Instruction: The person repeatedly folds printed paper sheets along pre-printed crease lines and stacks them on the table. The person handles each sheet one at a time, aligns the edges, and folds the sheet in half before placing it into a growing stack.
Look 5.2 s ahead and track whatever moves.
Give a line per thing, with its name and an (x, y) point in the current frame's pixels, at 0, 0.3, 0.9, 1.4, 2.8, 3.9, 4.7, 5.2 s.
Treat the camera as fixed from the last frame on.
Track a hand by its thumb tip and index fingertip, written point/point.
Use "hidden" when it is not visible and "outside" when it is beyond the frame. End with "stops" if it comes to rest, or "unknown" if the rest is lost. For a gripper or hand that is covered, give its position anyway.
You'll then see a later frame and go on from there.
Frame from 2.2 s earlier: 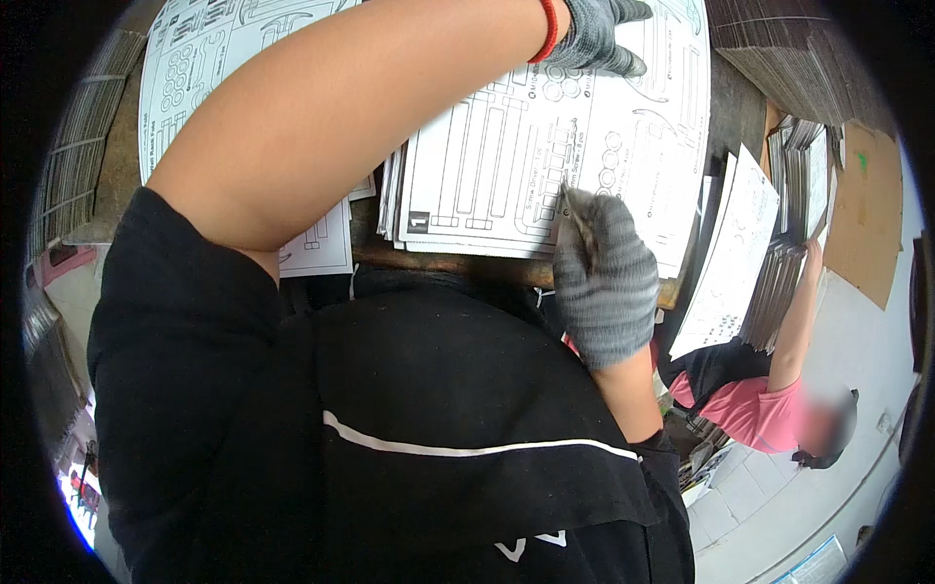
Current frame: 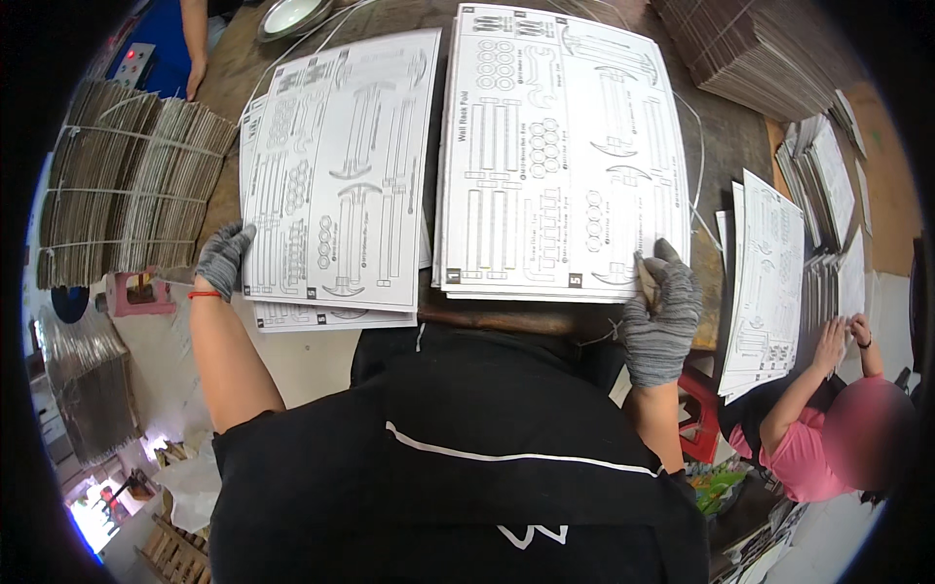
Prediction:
small pointed metal tool: (646, 280) (654, 274) (577, 203) (573, 270) (683, 283) (678, 280) (576, 214) (578, 283)
printed white sheet: (339, 172) (317, 170) (317, 170) (317, 170) (317, 170) hidden hidden hidden
left hand: (256, 227)/(254, 222) (271, 185)/(256, 182) (605, 133)/(592, 75) unknown
right hand: (640, 284)/(647, 260) (644, 281)/(655, 253) (566, 205)/(571, 193) (563, 269)/(566, 260) (659, 282)/(676, 269) (656, 286)/(676, 262) (568, 221)/(572, 208) (571, 290)/(573, 274)

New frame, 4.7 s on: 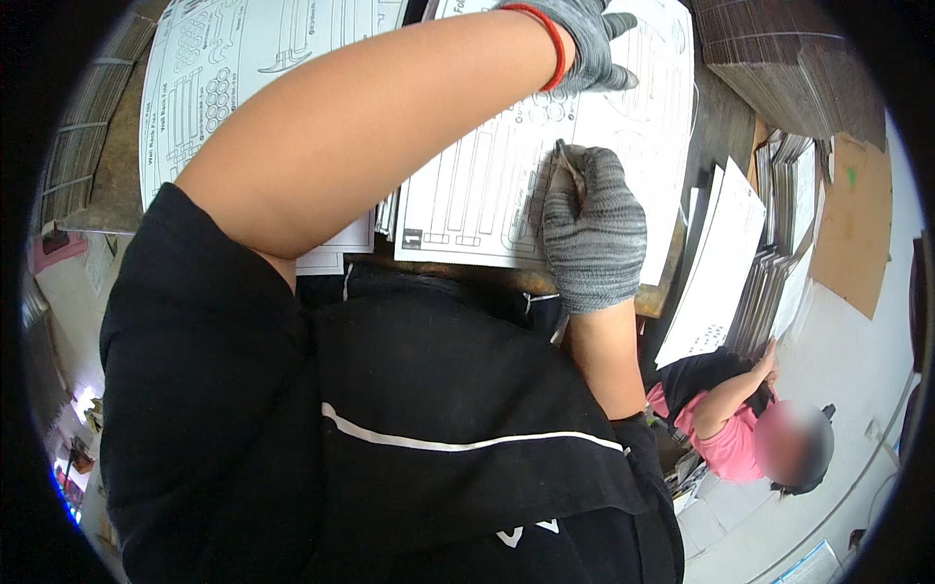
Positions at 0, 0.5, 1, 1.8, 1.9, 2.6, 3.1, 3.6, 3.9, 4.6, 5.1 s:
small pointed metal tool: (571, 168) (557, 247) (552, 170) (655, 268) (657, 262) (648, 247) (606, 204) (589, 198) (569, 168) (541, 232) (548, 180)
printed white sheet: (552, 117) (552, 117) (552, 117) (552, 117) (552, 117) (423, 85) (226, 77) stops
right hand: (560, 174)/(567, 159) (548, 254)/(552, 235) (536, 178)/(543, 162) (634, 265)/(664, 246) (637, 271)/(664, 245) (627, 249)/(652, 230) (591, 213)/(605, 180) (567, 192)/(578, 173) (555, 168)/(564, 154) (531, 235)/(534, 220) (535, 193)/(542, 169)

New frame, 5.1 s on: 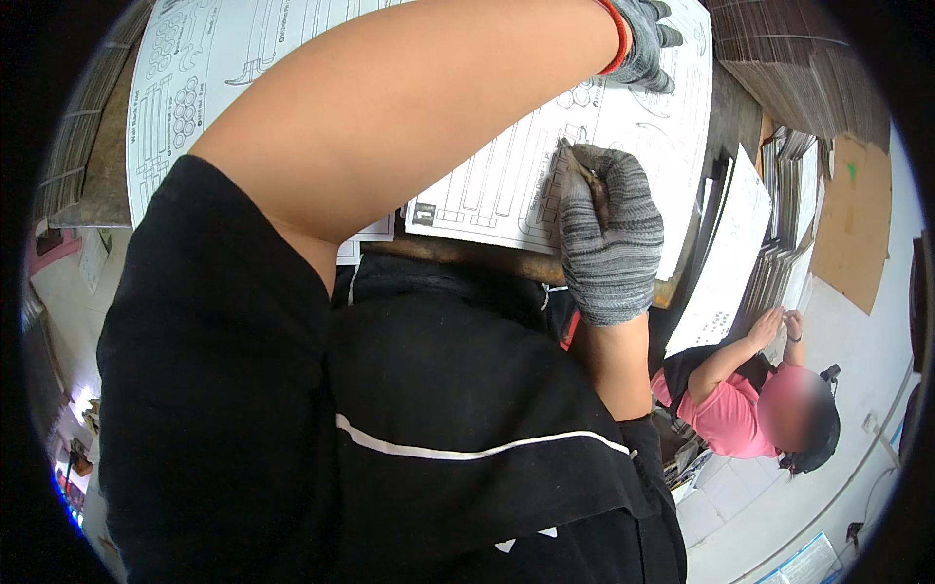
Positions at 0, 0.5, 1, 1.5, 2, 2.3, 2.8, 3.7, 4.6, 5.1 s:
small pointed metal tool: (583, 171) (557, 227) (625, 249) (642, 244) (626, 237) (622, 218) (628, 224) (659, 223) (601, 171) (603, 196)
printed white sheet: (570, 117) (570, 117) (570, 117) (602, 94) (403, 14) (255, 44) (241, 64) (246, 48) stops
left hand: (670, 82)/(675, 32) (671, 85)/(676, 33) (650, 34)/outside (423, 85)/(410, 94) (259, 78)/(265, 48) (181, 134)/(173, 119) (189, 115)/(151, 85) (675, 49)/outside unknown
right hand: (570, 183)/(576, 159) (544, 229)/(550, 218) (611, 250)/(626, 233) (630, 254)/(653, 228) (614, 252)/(640, 226) (610, 232)/(635, 207) (617, 239)/(646, 219) (636, 236)/(668, 203) (586, 172)/(596, 162) (590, 197)/(594, 187)

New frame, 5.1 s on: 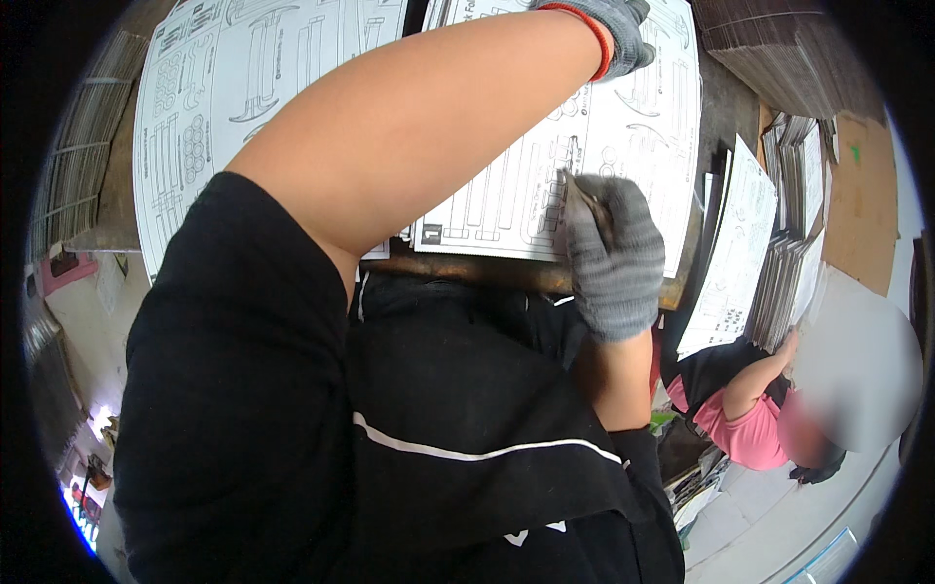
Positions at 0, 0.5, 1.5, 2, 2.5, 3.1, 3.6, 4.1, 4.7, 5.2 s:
small pointed metal tool: (584, 199) (561, 178) (632, 244) (619, 246) (625, 239) (620, 221) (566, 152) (557, 238) (539, 156) (535, 235)
printed white sheet: (567, 124) (567, 124) (579, 93) (287, 74) (236, 92) stops
left hand: (649, 46)/outside (649, 49)/(637, 1) (420, 76)/(402, 72) (166, 128)/(165, 112) (381, 35)/outside (603, 47)/outside unknown
right hand: (571, 201)/(575, 191) (546, 186)/(557, 178) (616, 259)/(637, 226) (610, 256)/(626, 226) (614, 248)/(630, 224) (595, 228)/(619, 203) (551, 147)/(560, 142) (542, 233)/(547, 221) (528, 163)/(536, 148) (528, 242)/(533, 225)

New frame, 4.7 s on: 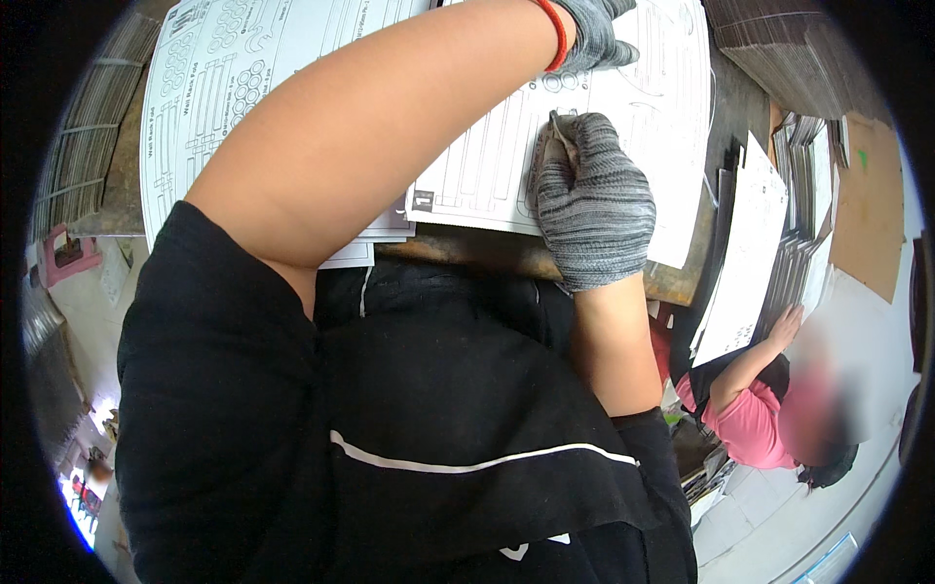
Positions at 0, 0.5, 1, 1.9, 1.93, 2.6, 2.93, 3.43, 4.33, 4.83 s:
small pointed metal tool: (564, 142) (560, 220) (674, 225) (662, 225) (662, 223) (589, 144) (574, 227) (570, 149) (679, 244) (657, 231)
printed white sheet: (555, 95) (555, 95) (588, 88) (261, 66) stops
right hand: (553, 148)/(561, 133) (552, 227)/(557, 210) (656, 229)/(672, 203) (649, 227)/(668, 202) (651, 225)/(668, 200) (574, 141)/(582, 137) (567, 225)/(571, 214) (555, 148)/(563, 137) (653, 238)/(676, 227) (644, 238)/(661, 216)

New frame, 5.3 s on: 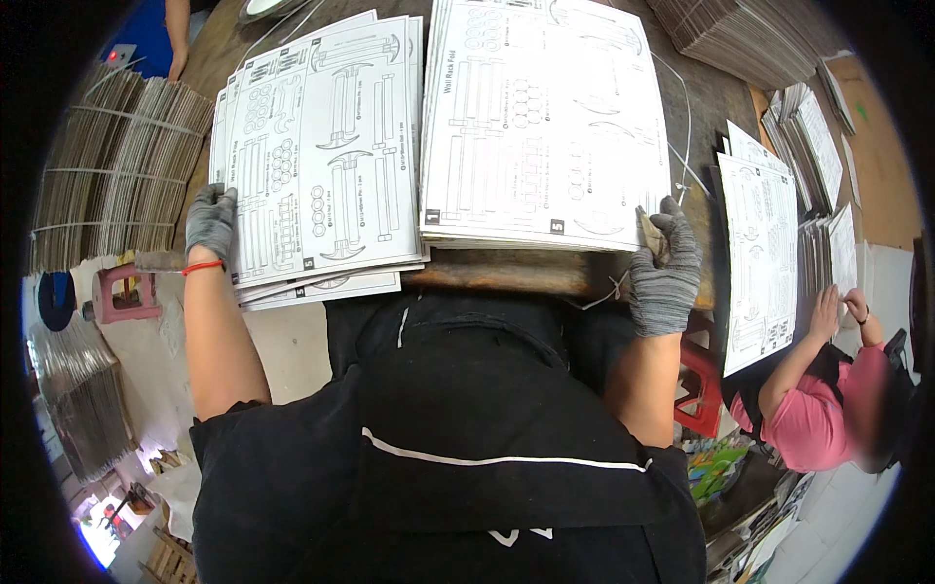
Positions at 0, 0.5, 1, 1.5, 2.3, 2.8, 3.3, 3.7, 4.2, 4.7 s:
small pointed metal tool: (650, 235) (598, 177) (569, 166) (563, 226) (546, 232) (663, 236) (658, 235) (649, 242) (666, 221) (570, 173)
printed white sheet: (314, 146) (316, 124) (316, 124) (316, 124) (316, 124) (316, 124) (316, 124) (316, 124) hidden hidden
printed white sheet: (548, 114) (548, 114) (548, 114) (548, 114) (548, 114) (548, 114) (538, 116) (384, 121) (318, 131) (318, 131)
left hand: (234, 188)/(228, 183) (574, 60)/(568, 5) (597, 82)/(581, 39) (595, 77)/(579, 33) (595, 79)/(579, 34) (476, 56)/(457, 42) (435, 126)/(427, 140) (279, 154)/(277, 152) (341, 86)/(316, 54) (593, 90)/(576, 43)
right hand: (642, 246)/(661, 209) (585, 191)/(598, 162) (554, 162)/(562, 153) (552, 223)/(557, 215) (531, 231)/(540, 222) (643, 239)/(656, 217) (646, 254)/(655, 220) (637, 252)/(648, 225) (647, 231)/(663, 202) (554, 173)/(561, 163)

